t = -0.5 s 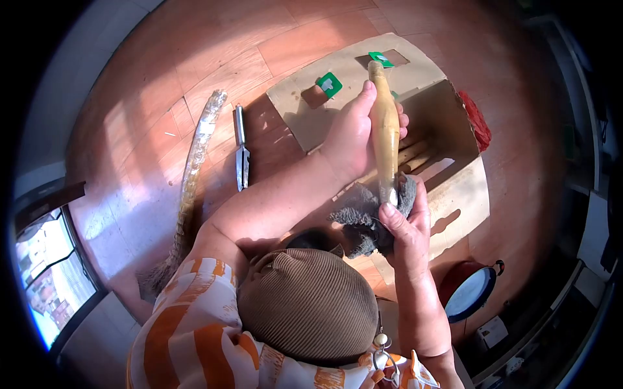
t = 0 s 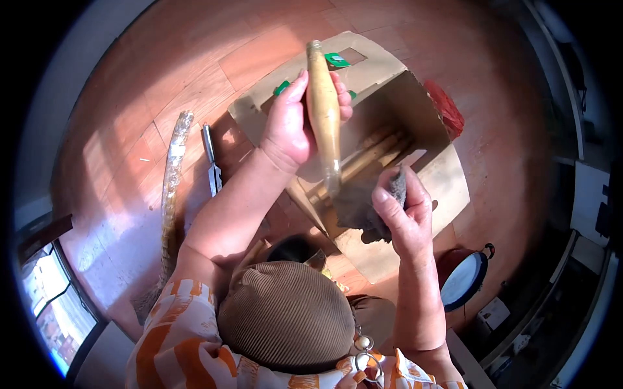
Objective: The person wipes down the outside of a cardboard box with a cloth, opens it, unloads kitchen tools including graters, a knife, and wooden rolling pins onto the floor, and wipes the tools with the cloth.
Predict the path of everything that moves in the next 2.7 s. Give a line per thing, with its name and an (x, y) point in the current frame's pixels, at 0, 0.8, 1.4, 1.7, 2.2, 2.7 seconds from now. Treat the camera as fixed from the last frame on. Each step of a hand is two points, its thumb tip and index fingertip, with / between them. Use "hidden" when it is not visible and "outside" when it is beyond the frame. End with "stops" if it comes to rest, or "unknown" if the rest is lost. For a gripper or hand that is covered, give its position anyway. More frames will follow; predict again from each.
tapered wooden rolling pin: (324, 115) (344, 158) (351, 142) (340, 157) (345, 146) (338, 142)
gray cloth: (375, 207) (361, 126) (346, 190) (362, 236) (386, 233) (420, 269)
left hand: (309, 70)/(337, 76) (337, 103)/(370, 111) (349, 91)/(372, 116) (377, 132)/(364, 135) (351, 137)/(348, 129) (265, 118)/(248, 96)
right hand: (375, 194)/(380, 188) (352, 150)/(365, 124) (343, 193)/(346, 184) (363, 236)/(362, 230) (394, 228)/(392, 223) (433, 269)/(434, 260)

